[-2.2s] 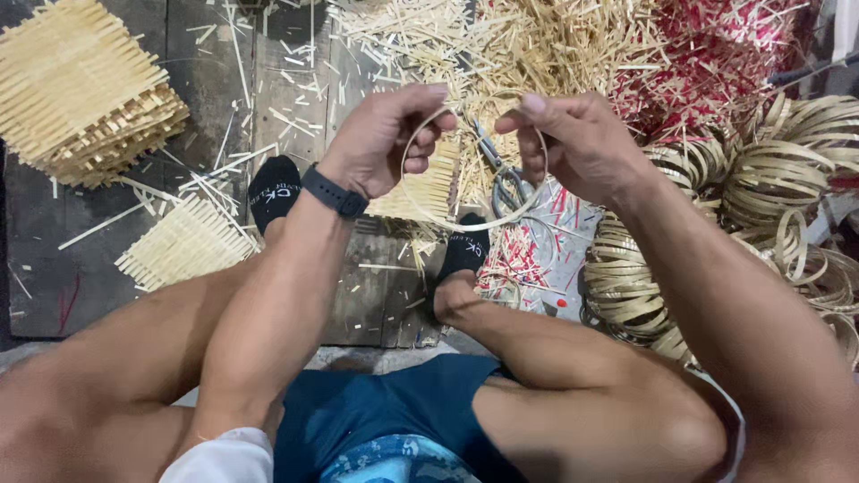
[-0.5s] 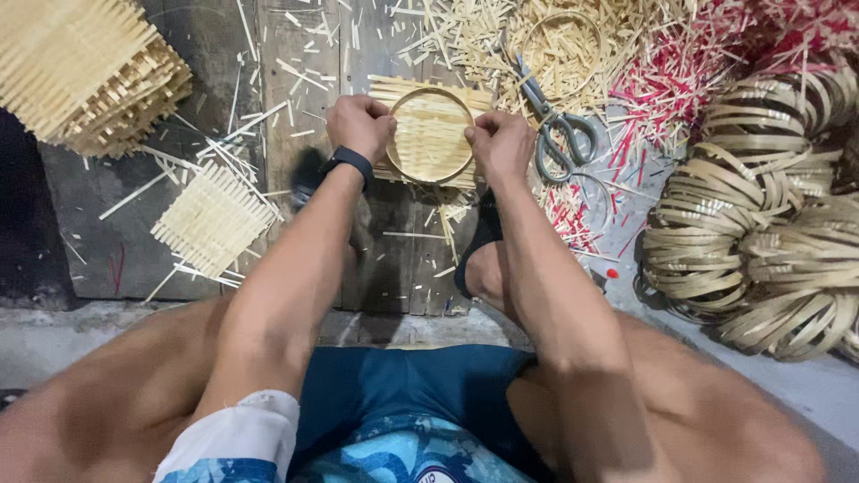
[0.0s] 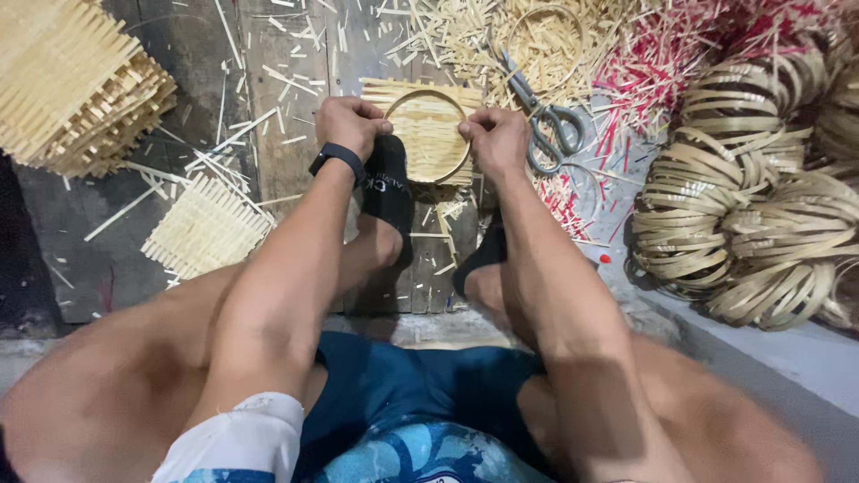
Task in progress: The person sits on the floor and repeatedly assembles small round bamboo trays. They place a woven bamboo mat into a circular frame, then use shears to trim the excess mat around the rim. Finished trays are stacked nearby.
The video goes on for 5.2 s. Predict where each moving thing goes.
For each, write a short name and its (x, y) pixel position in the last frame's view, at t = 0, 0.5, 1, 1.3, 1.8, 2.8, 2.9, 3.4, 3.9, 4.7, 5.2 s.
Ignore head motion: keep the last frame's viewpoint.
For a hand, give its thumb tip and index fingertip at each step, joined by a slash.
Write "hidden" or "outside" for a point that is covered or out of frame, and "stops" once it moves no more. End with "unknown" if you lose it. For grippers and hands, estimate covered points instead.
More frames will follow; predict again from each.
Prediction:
large metal shears: (538, 113) (538, 113) (538, 113) (538, 113) (538, 113) (538, 113) (538, 113) (538, 113) (538, 113) (548, 137) (532, 116)
bamboo ring frame: (427, 136) (431, 134) (433, 136) (432, 141) (429, 141) (430, 146) (436, 131) (426, 142) (440, 110) (451, 100) (452, 102)
woven bamboo mat: (423, 131) (434, 130) (439, 126) (444, 130) (440, 131) (447, 160) (454, 152) (448, 137) (463, 86) (466, 76) (466, 78)
round wooden mold with handle: hidden hidden hidden hidden hidden (428, 163) (437, 143) (426, 142) (441, 110) (452, 104) (455, 107)
left hand: (391, 121)/(382, 112) (418, 91)/(414, 85) (442, 79)/(441, 76) (444, 83)/(434, 87) (447, 82)/(436, 89) (457, 107)/(451, 91) (453, 116)/(450, 99) (440, 168)/(424, 129) (461, 139)/(461, 113) (465, 128)/(430, 80) (460, 132)/(439, 81)
right hand: (461, 120)/(469, 116) (456, 116)/(468, 123) (420, 163)/(415, 180) (460, 148)/(458, 157) (470, 117)/(469, 125) (459, 158)/(445, 168) (517, 126)/(511, 122) (580, 105)/(577, 98) (599, 121)/(608, 110) (536, 165)/(564, 156) (537, 139)/(555, 127)

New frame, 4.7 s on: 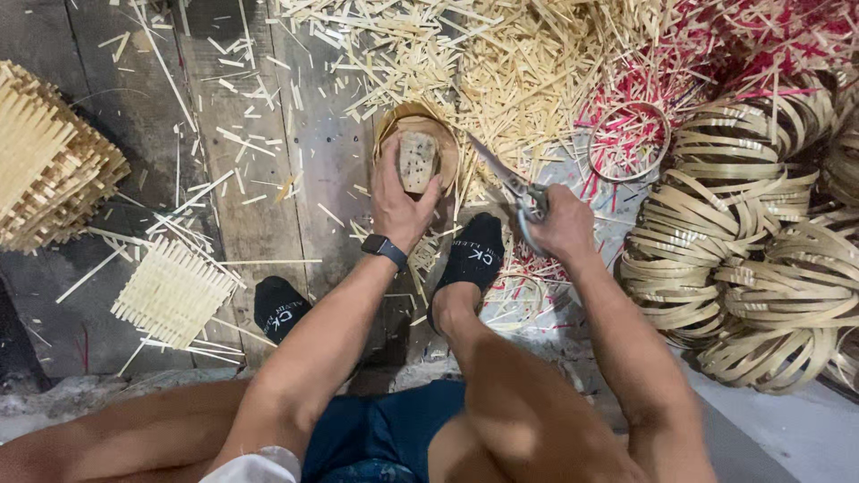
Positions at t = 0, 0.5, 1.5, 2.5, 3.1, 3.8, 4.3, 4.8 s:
large metal shears: (521, 192) (502, 170) (483, 159) (484, 163) (488, 164) (468, 157) (479, 161) (529, 137)
bamboo ring frame: (416, 154) (418, 156) (416, 174) (410, 173) (405, 172) (406, 170) (406, 172) (417, 184)
woven bamboo mat: (416, 150) (418, 152) (416, 172) (410, 172) (405, 170) (406, 170) (406, 172) (417, 184)
round wooden mold with handle: (417, 158) (421, 162) (420, 176) (412, 175) (411, 176) (408, 173) (410, 176) (418, 188)
left hand: (434, 180)/(392, 136) (429, 185)/(401, 137) (439, 197)/(442, 152) (426, 205)/(417, 152) (407, 203)/(411, 150) (424, 203)/(431, 169) (415, 211)/(416, 169) (397, 160)/(391, 144)
right hand: (515, 211)/(545, 200) (516, 183)/(534, 171) (500, 177)/(522, 159) (509, 176)/(521, 158) (504, 179)/(525, 164) (495, 176)/(510, 158) (500, 173)/(516, 164) (486, 170)/(501, 153)

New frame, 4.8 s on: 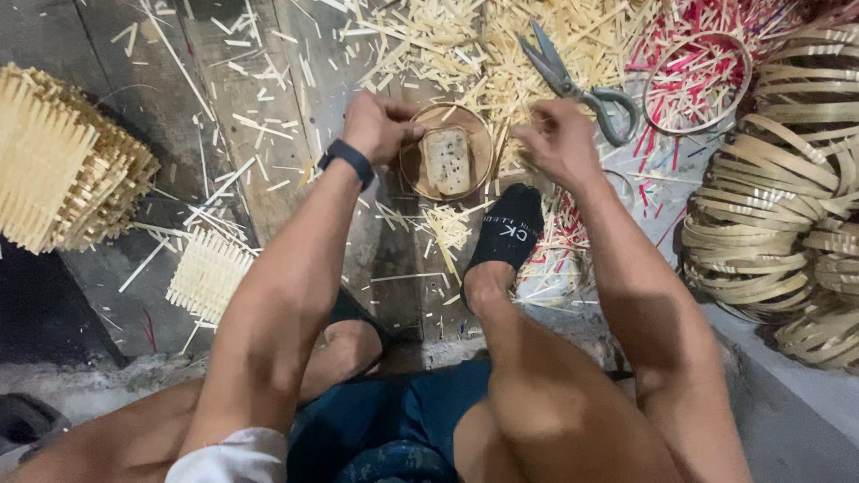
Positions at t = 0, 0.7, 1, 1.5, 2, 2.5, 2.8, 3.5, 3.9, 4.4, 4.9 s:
bamboo ring frame: (446, 152) (450, 154) (440, 153) (433, 148) (437, 153) (381, 140) (361, 131) hidden hidden hidden hidden
woven bamboo mat: (446, 152) (450, 154) (440, 153) (430, 143) (434, 151) (381, 140) (361, 131) hidden hidden hidden hidden
round wooden mold with handle: (447, 156) (450, 153) (440, 151) (443, 158) (460, 163) (499, 170) (479, 193) (477, 174) (426, 148) (429, 132) (429, 132)
woven bamboo mat: hidden hidden hidden hidden hidden (15, 141) (15, 141) (15, 141) (15, 141) (15, 141) (34, 118)
left hand: (422, 127)/(415, 109) (418, 118)/(413, 113) (416, 177)/(427, 173) (409, 166)/(409, 149) (431, 133)/(434, 121) (338, 78)/(353, 114) (292, 73)/(353, 97) outside (404, 120)/(407, 116) (164, 199)/(144, 192) (91, 157)/(9, 116)
right hand: (522, 130)/(540, 108) (485, 147)/(490, 155) (475, 172)/(479, 179) (473, 156)/(472, 165) (461, 162)/(464, 149) (524, 170)/(490, 159) (500, 185)/(480, 174) (493, 171)/(481, 169) (461, 131)/(441, 125) (479, 136)/(473, 150) (481, 132)/(474, 149)

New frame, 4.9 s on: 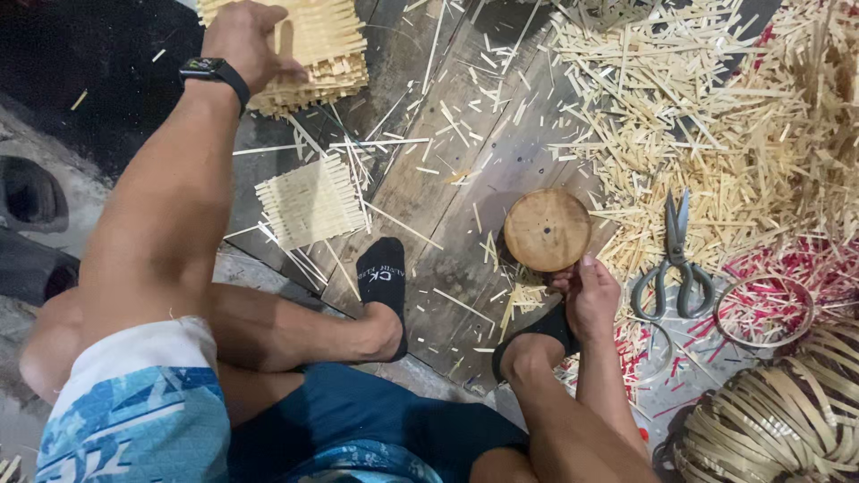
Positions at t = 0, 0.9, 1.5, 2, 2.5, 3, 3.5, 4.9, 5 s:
bamboo ring frame: (764, 310) (764, 310) (764, 310) (764, 310) (764, 310) (764, 310) hidden (534, 345) (524, 318)
woven bamboo mat: (298, 24) (556, 247) (540, 240) (542, 240) (542, 240) (541, 249) (549, 248) stops
left hand: (305, 74)/(280, 10) (501, 296)/(531, 277) (495, 225)/(492, 207) (503, 271)/(497, 266) (496, 269)/(492, 269) (486, 274)/(479, 270) (543, 337)/(542, 329) (572, 203)/(552, 288) (545, 184)/(551, 270)
right hand: (588, 257)/(572, 264) (614, 263)/(596, 253) (568, 261)/(577, 260) (567, 259)/(578, 256) (564, 260)/(575, 256) (698, 310)/(707, 310) (713, 353)/(712, 344) (542, 325)/(575, 303) (524, 300)/(554, 277)

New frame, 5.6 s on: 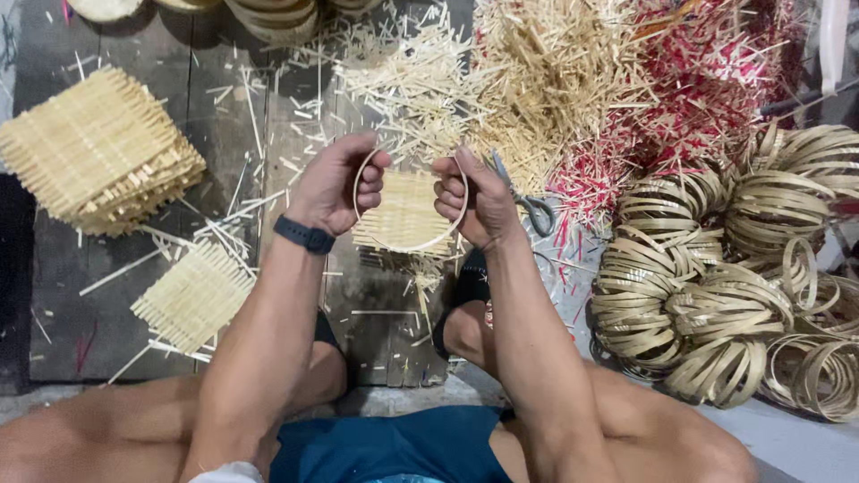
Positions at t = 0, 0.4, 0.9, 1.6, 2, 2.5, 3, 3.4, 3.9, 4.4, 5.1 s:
bamboo ring frame: (411, 196) (410, 202) (409, 215) (406, 217) (410, 218) (411, 218) (414, 224) (414, 225) (416, 224) (411, 230) (414, 215)
left hand: (368, 137)/(370, 163) (373, 141)/(361, 164) (377, 196)/(374, 188) (379, 207)/(371, 199) (380, 207)/(371, 197) (381, 209)/(372, 202) (428, 176)/(426, 172) (423, 174)/(420, 171) (421, 166)/(413, 171) (422, 174)/(411, 184) (421, 239)/(436, 229)
right hand: (468, 152)/(440, 172) (458, 161)/(459, 196) (441, 209)/(447, 204) (439, 213)/(445, 209) (440, 210)/(445, 205) (439, 206)/(443, 203) (407, 243)/(416, 257) (409, 243)/(415, 237) (405, 235)/(400, 256) (430, 200)/(435, 211) (585, 209)/(596, 205)

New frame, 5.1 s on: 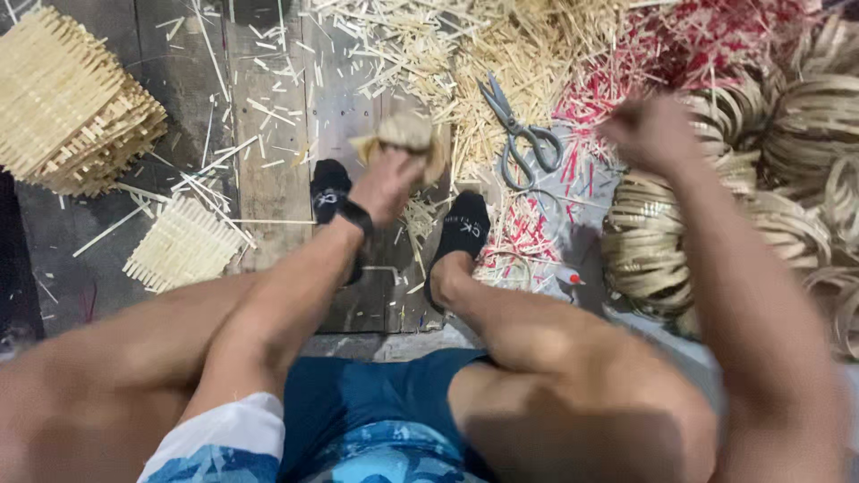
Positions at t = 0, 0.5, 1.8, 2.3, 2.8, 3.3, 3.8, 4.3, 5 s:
large metal shears: (515, 130) (512, 140) (479, 153) (475, 146) (474, 144) (473, 146) stops
round wooden mold with handle: (407, 145) (396, 169) (414, 153) (407, 147) (412, 152) (411, 152) (410, 151) (406, 147) (411, 153)
bamboo ring frame: (403, 152) (394, 169) (408, 152) stops
left hand: (409, 178)/(424, 165) (427, 189)/(426, 159) (411, 185)/(417, 135) (427, 170)/(430, 137) (420, 184)/(434, 159) (422, 174)/(388, 123) (408, 176)/(407, 127) (423, 174)/(423, 130) (411, 189)/(436, 158)
right hand: (596, 132)/(609, 127) (513, 177)/(529, 157) (498, 167)/(512, 157) (487, 167)/(509, 153) (489, 166)/(508, 147) (487, 167)/(507, 149) (485, 168)/(502, 154) (491, 166)/(504, 156) (484, 162)/(500, 148)

